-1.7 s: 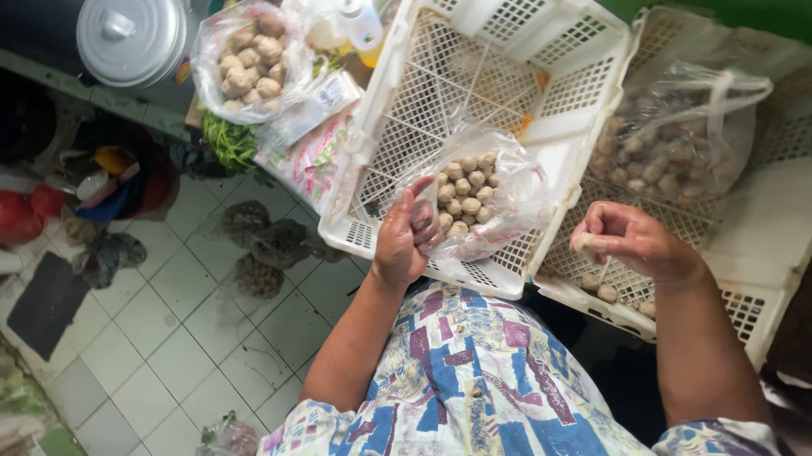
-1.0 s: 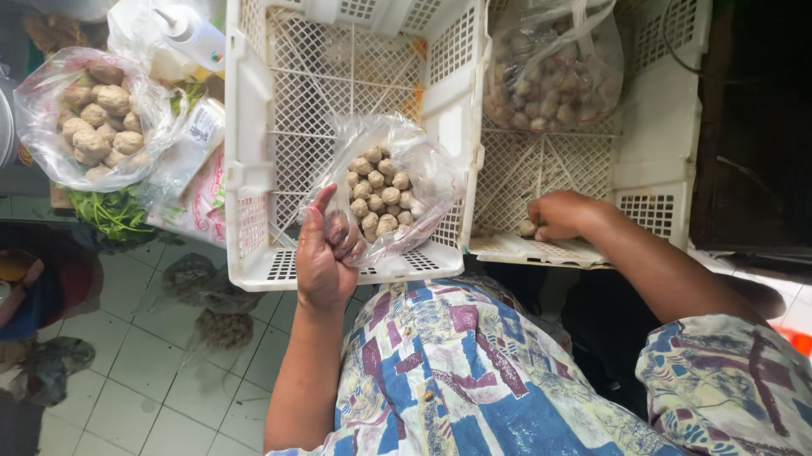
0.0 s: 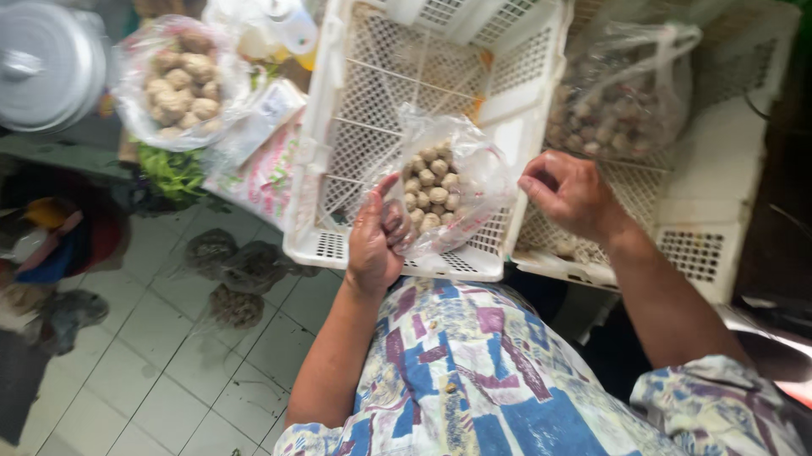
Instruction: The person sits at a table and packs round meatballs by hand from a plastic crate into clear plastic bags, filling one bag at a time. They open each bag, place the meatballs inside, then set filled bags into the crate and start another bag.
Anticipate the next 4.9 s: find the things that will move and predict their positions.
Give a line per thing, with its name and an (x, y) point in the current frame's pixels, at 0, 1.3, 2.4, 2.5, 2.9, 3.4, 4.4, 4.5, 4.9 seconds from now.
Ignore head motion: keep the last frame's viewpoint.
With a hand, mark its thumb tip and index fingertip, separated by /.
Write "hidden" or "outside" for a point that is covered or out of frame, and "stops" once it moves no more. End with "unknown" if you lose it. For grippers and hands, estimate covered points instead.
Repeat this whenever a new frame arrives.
clear plastic bag of small meatballs: (438, 185) (437, 185) (431, 177) (434, 178) (442, 184) (445, 179) (439, 172) (422, 176) (421, 160)
small round meatball: hidden hidden (556, 218) (593, 194) (549, 191) hidden hidden hidden hidden
left hand: (371, 193)/(396, 177) (369, 191)/(394, 175) (378, 181)/(403, 163) (384, 179)/(409, 162) (393, 182)/(416, 166) (393, 190)/(422, 175) (398, 198)/(375, 160) (393, 193)/(362, 150) (409, 199)/(381, 161)
right hand: (522, 187)/(524, 181) (512, 182)/(511, 176) (553, 199)/(540, 210) (594, 167)/(568, 186) (563, 182)/(550, 177) (435, 215)/(453, 179) (493, 149)/(489, 153) (476, 137)/(470, 138) (501, 110)/(502, 120)

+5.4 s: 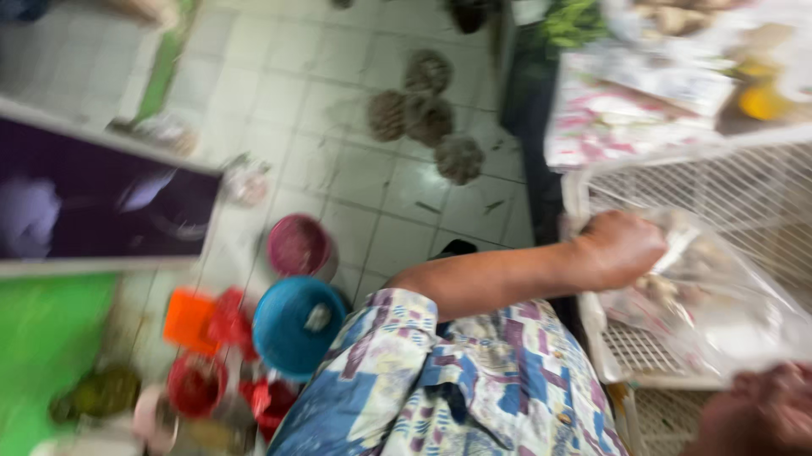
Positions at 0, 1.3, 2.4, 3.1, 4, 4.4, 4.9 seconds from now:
clear plastic bag of small meatballs: (698, 291) (710, 325) (715, 299) (708, 312) (701, 271) stops
open plastic bag of large meatballs: (672, 13) (672, 13) (672, 13) (672, 13) (713, 7) (713, 4) outside
left hand: (641, 250)/(645, 245) (643, 296)/(655, 301) (667, 320)/(708, 274) (669, 265)/(725, 236) outside outside outside
right hand: (772, 367)/(798, 372) outside (670, 350)/(776, 354) (778, 382)/(780, 373) (711, 53)/(753, 55) (718, 37)/(717, 49) (783, 33)/(793, 20)

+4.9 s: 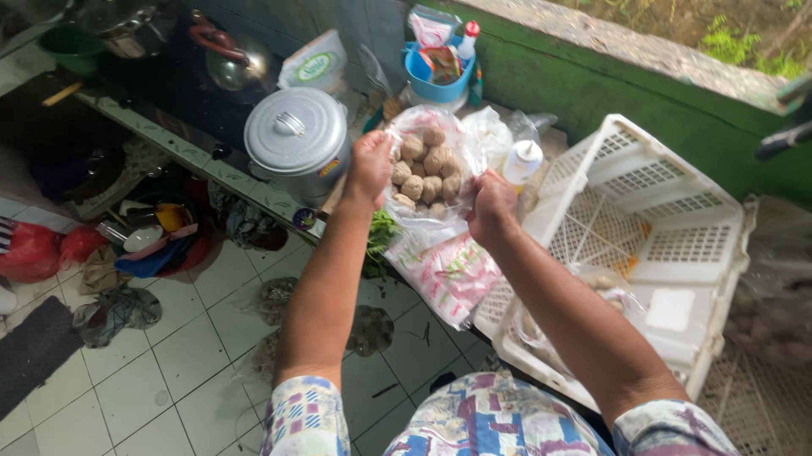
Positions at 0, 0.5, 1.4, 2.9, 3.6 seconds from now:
clear plastic bag of small meatballs: (586, 310) (586, 310) (586, 310) (598, 283) (600, 268)
open plastic bag of large meatballs: (429, 168) (764, 317) (737, 388) (760, 399) (760, 399)
left hand: (397, 123)/(409, 130) (722, 268)/(735, 270) (732, 371)/(698, 319) (538, 317)/(532, 304) (496, 356)/(490, 353)
right hand: (472, 178)/(471, 173) outside (763, 404)/(792, 376) (652, 278)/(675, 250) (655, 351)/(660, 337)

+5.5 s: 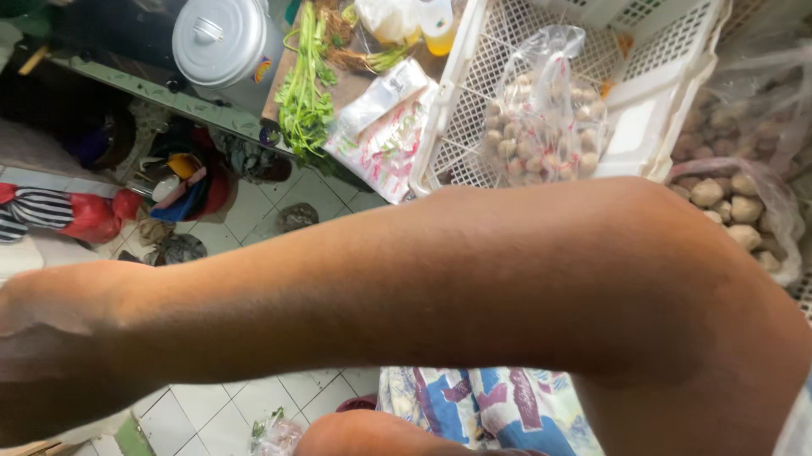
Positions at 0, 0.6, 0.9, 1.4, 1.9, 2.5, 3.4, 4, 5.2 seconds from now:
clear plastic bag with pink print: hidden (553, 100) (585, 201) (611, 194) (523, 175) (459, 203) (468, 155) (511, 133) (556, 177)
left hand: (669, 407)/(735, 386) (544, 263)/(525, 206) (561, 193)/(570, 171) (545, 201)/(549, 179) (474, 166)/(485, 161) (445, 172)/(444, 149) (482, 199)/(480, 184) (453, 201)/(418, 164) (518, 166)/(506, 111)

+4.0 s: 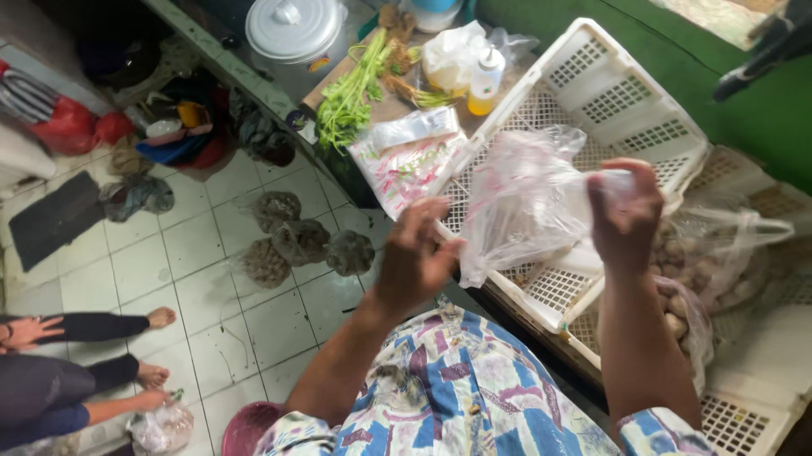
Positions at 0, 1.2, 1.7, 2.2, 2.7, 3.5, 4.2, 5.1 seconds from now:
clear plastic bag of small meatballs: (551, 191) (551, 191) (551, 191) (517, 191) (555, 175) (561, 182) stops
clear plastic bag with pink print: (523, 203) (541, 254) (541, 264) (529, 255) (535, 253) (536, 251) (525, 252) (523, 244)
left hand: (458, 240)/(443, 198) (516, 232)/(522, 185) (510, 262)/(512, 250) (512, 257)/(511, 242) (502, 229)/(499, 213) (519, 220)/(516, 196) (499, 213)/(495, 191) (504, 213)/(502, 194)
right hand: (589, 178)/(606, 169) (526, 294)/(518, 282) (550, 267)/(544, 256) (514, 173)/(516, 157) (627, 137)/(647, 129) (515, 270)/(500, 253) (523, 310)/(528, 298) (505, 254)/(503, 247)

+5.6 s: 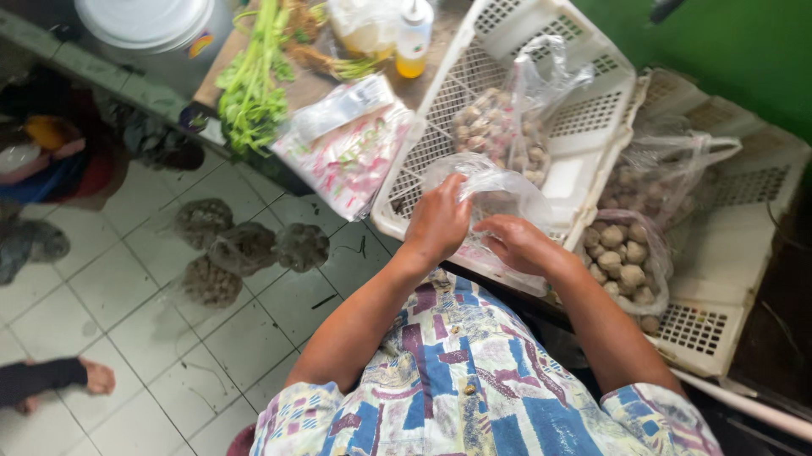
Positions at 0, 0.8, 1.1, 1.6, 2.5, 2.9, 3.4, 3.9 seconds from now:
large round meatball: hidden hidden hidden (535, 257) (510, 242) stops
large round meatball: hidden hidden hidden hidden (638, 273) (486, 226) (511, 249) (511, 249)
left hand: (470, 196)/(464, 178) (471, 212)/(464, 197) (469, 204)/(461, 186) (471, 205)/(462, 187) (478, 207)/(470, 194) (473, 201)/(469, 193) stops
right hand: (490, 242)/(483, 233) (588, 305)/(594, 291) (608, 274)/(597, 264) (543, 274)/(544, 254) (613, 281)/(620, 261) (485, 246)/(481, 215) (604, 245)/(606, 236) (590, 266)/(595, 247)

